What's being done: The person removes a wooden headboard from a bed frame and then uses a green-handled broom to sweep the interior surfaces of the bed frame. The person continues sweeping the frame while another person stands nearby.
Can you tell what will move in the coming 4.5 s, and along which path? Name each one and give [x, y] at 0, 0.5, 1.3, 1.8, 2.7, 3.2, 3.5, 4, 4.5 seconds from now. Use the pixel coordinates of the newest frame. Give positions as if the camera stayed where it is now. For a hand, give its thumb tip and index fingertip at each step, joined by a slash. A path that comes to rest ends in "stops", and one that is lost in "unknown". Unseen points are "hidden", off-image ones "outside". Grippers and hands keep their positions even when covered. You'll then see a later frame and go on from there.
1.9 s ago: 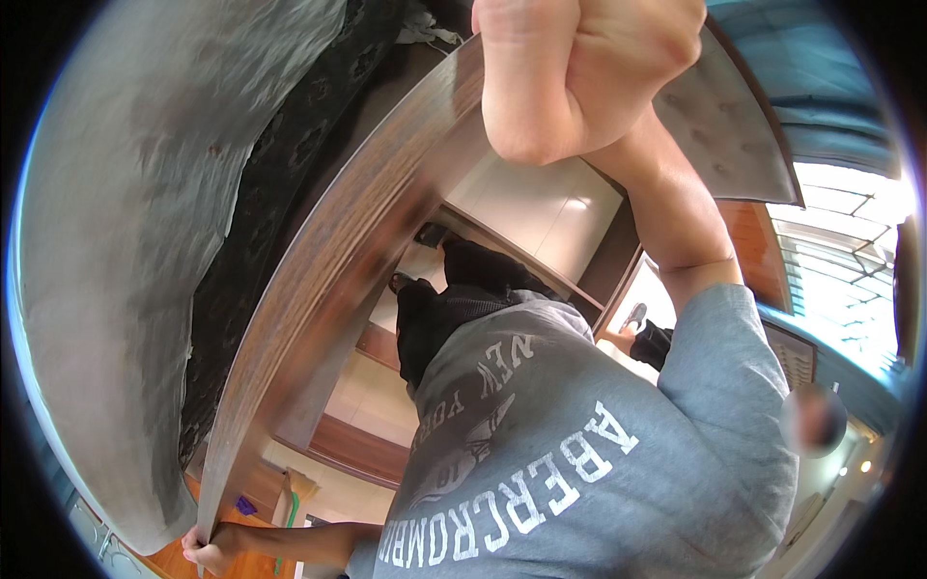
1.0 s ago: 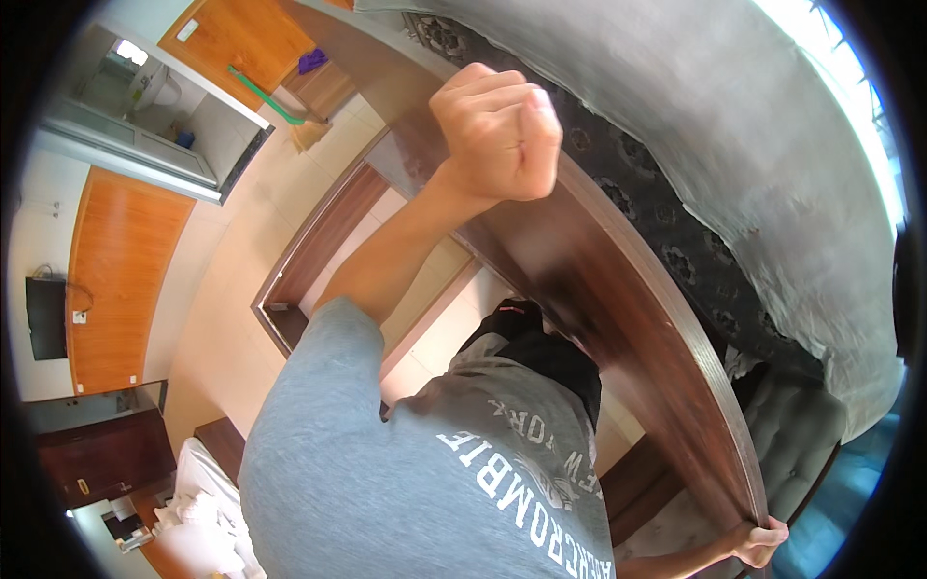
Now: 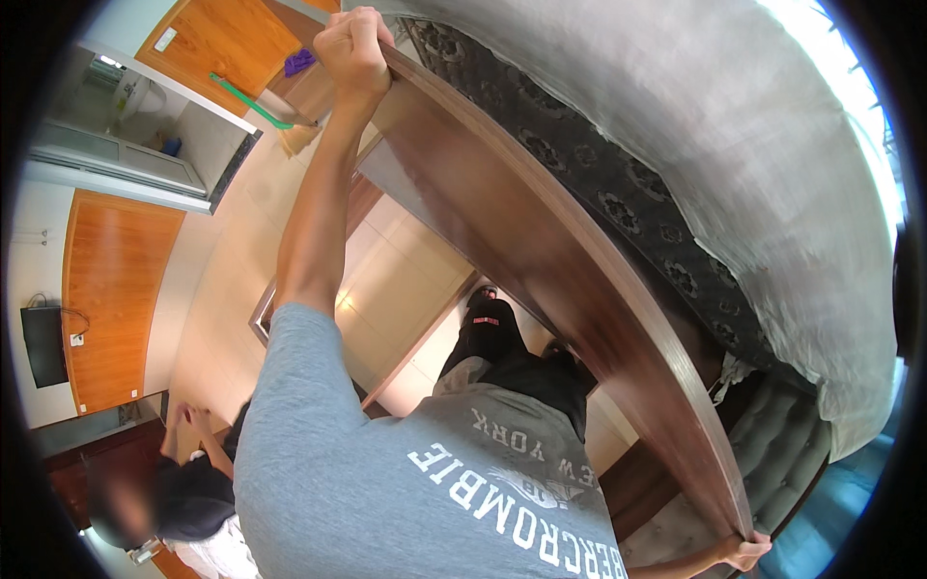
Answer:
large dark wooden panel: [558, 261] [544, 229] [549, 261] [594, 296] [597, 246] [668, 282] [658, 267] [710, 357] [712, 303]
left hand: [362, 15]/[383, 48] [378, 9]/[394, 46] [382, 22]/[386, 48] [405, 25]/[405, 52] outside/[359, 21] [316, 3]/[316, 11] outside/[318, 3] [550, 36]/[535, 60] outside/[449, 9]
right hand: [774, 544]/[762, 533] [777, 528]/[761, 530] [774, 532]/[761, 522] [770, 534]/[758, 523] [769, 499]/[756, 497] [812, 370]/[791, 384] [817, 330]/[795, 348] [804, 396]/[777, 408] [853, 361]/[829, 371]

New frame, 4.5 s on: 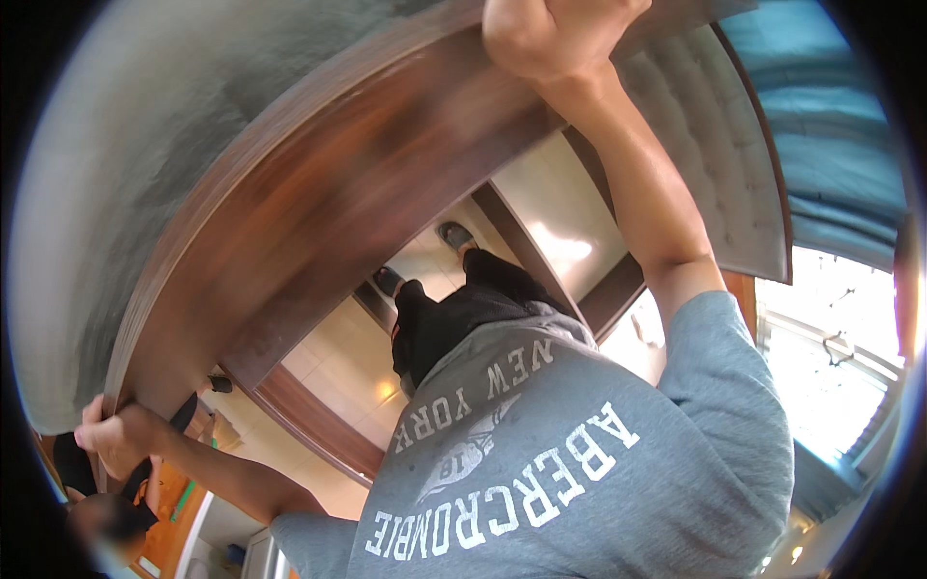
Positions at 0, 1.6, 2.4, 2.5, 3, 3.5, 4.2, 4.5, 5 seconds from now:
large dark wooden panel: [340, 181] [304, 139] [201, 200] stops
green-handled straw broom: [187, 495] [187, 495] [187, 495] [187, 495] [187, 495] [187, 495] [187, 495] [192, 473] [201, 536]
left hand: [82, 428]/[104, 391] [388, 339]/[376, 347] [534, 489]/[537, 483] [569, 477]/[576, 471] [499, 457]/[502, 454] [313, 571]/[312, 569] [193, 524]/[197, 525] [168, 487]/[175, 485] [196, 548]/[198, 546]
right hand: outside outside [289, 294]/[278, 270] [296, 396]/[281, 378] [278, 549]/[268, 544] [228, 521]/[219, 509] [198, 479]/[201, 471] [235, 491]/[237, 482] [213, 477]/[218, 470]

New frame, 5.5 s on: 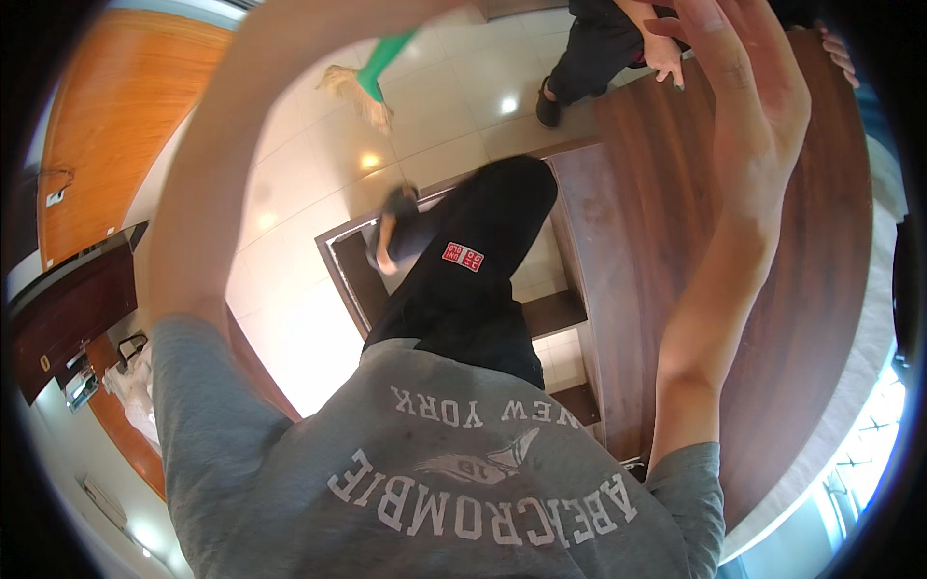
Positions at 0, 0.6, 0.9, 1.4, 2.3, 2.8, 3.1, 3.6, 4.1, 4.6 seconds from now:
green-handled straw broom: [406, 36] [615, 256] [619, 312] [560, 331] [527, 342] [512, 346] [553, 334] [556, 291] [490, 283] [563, 283]
left hand: outside [601, 271]/[606, 258] [594, 337]/[601, 331] [553, 362]/[564, 353] [462, 265]/[467, 253] [532, 383]/[520, 363] [560, 346]/[550, 341] [561, 296]/[563, 300] [485, 280]/[488, 280] [561, 288]/[563, 294]
right hand: outside [767, 434]/[768, 405] [690, 518]/[686, 510] [568, 475]/[578, 459] [543, 421]/[540, 412] [562, 469]/[567, 460] [563, 473]/[572, 461] [555, 407]/[553, 411] [514, 385]/[518, 394] [563, 401]/[563, 402]

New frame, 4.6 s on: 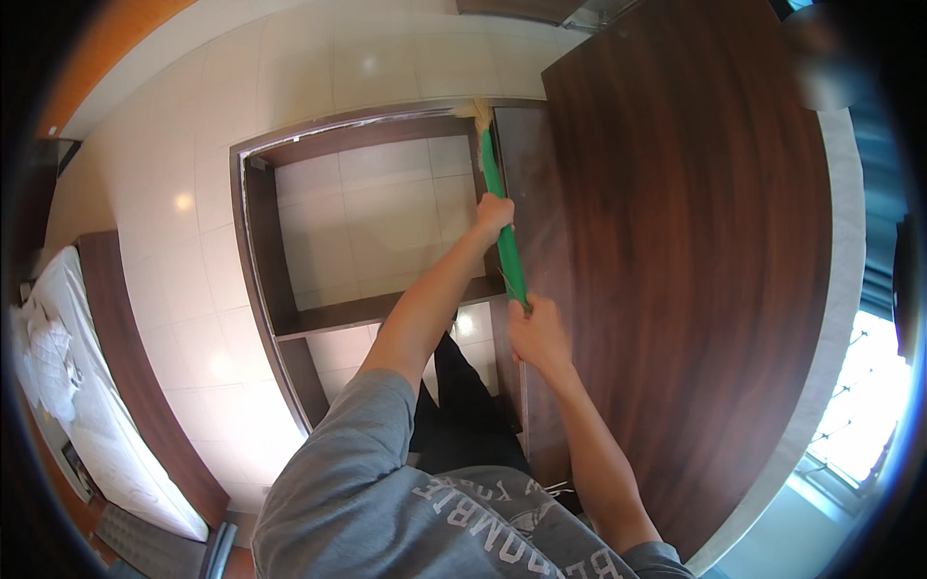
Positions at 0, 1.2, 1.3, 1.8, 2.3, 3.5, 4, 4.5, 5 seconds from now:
green-handled straw broom: [500, 214] [325, 231] [328, 240] [439, 212] [469, 236] [403, 233] [411, 204] [477, 217] [454, 236]
left hand: [503, 202]/[503, 211] [335, 208]/[338, 214] [338, 222]/[339, 228] [445, 192]/[446, 196] [482, 219]/[487, 228] [412, 222]/[410, 226] [426, 210]/[427, 217] [482, 219]/[484, 220] [472, 237]/[466, 238]
right hand: [516, 306]/[514, 314] [375, 295]/[381, 307] [384, 312]/[389, 321] [438, 265]/[440, 283] [482, 327]/[479, 340] [457, 299]/[459, 316] [423, 275]/[427, 285] [467, 284]/[472, 294] [477, 313]/[475, 324]

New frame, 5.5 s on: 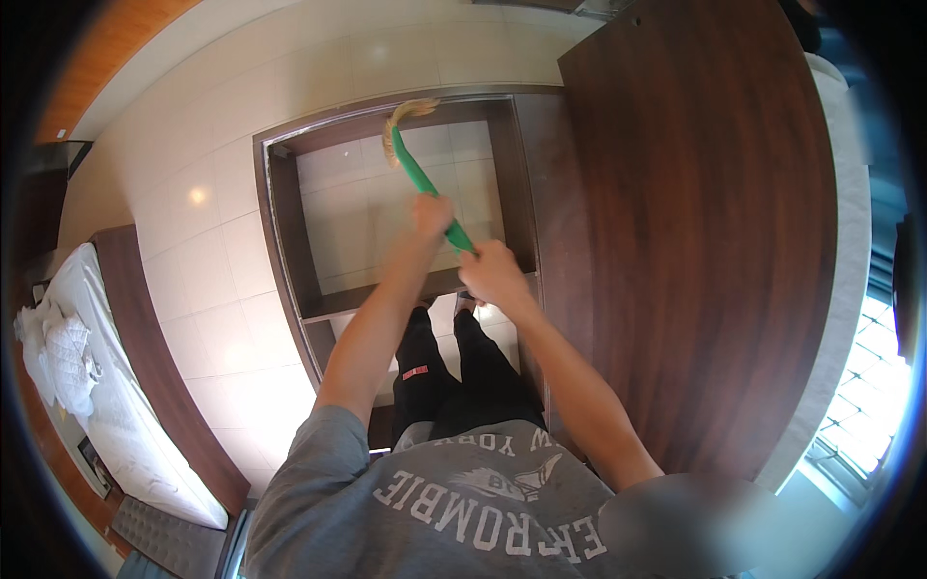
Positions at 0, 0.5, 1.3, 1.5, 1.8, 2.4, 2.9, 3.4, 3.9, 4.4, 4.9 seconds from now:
green-handled straw broom: [432, 203] [434, 196] [358, 210] [370, 208] [463, 211] [419, 221] [337, 226] [308, 236] [305, 228] [297, 214] [302, 211]
left hand: [442, 198]/[442, 203] [438, 193]/[442, 192] [370, 210]/[379, 213] [389, 213]/[398, 217] [475, 210]/[481, 214] [438, 221]/[443, 225] [364, 226]/[368, 228] [331, 232]/[337, 230] [327, 227]/[334, 226] [323, 213]/[329, 211] [325, 211]/[332, 204]
right hand: [465, 260]/[471, 277] [443, 248]/[447, 266] [391, 267]/[401, 271] [431, 277]/[433, 274] [470, 291]/[477, 294] [454, 304]/[462, 306] [389, 292]/[398, 289] [350, 288]/[359, 288] [341, 284]/[353, 280] [336, 275]/[347, 273] [344, 271]/[357, 265]

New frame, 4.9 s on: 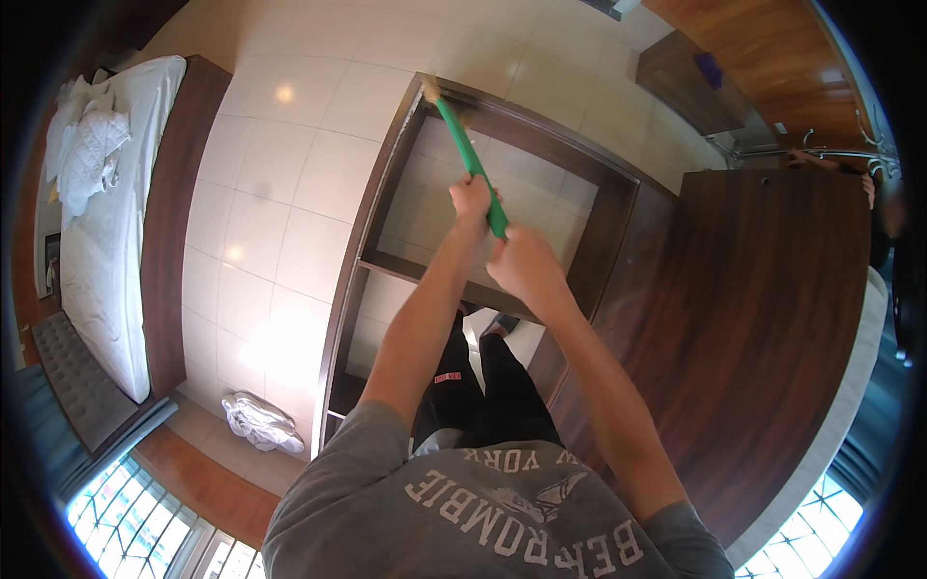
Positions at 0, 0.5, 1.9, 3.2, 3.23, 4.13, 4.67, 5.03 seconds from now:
green-handled straw broom: [474, 168] [481, 193] [470, 244] [475, 283] [476, 275] [507, 217] [470, 250] [476, 293]
left hand: [479, 181]/[486, 179] [491, 203]/[499, 205] [464, 218]/[479, 229] [483, 251]/[487, 263] [486, 243]/[489, 255] [508, 187]/[511, 202] [470, 215]/[480, 226] [477, 254]/[489, 267]
right hand: [500, 244]/[511, 246] [518, 270]/[526, 275] [549, 302]/[551, 277] [563, 359]/[564, 330] [560, 350]/[561, 322] [561, 316]/[566, 289] [529, 323]/[532, 303] [585, 385]/[583, 350]

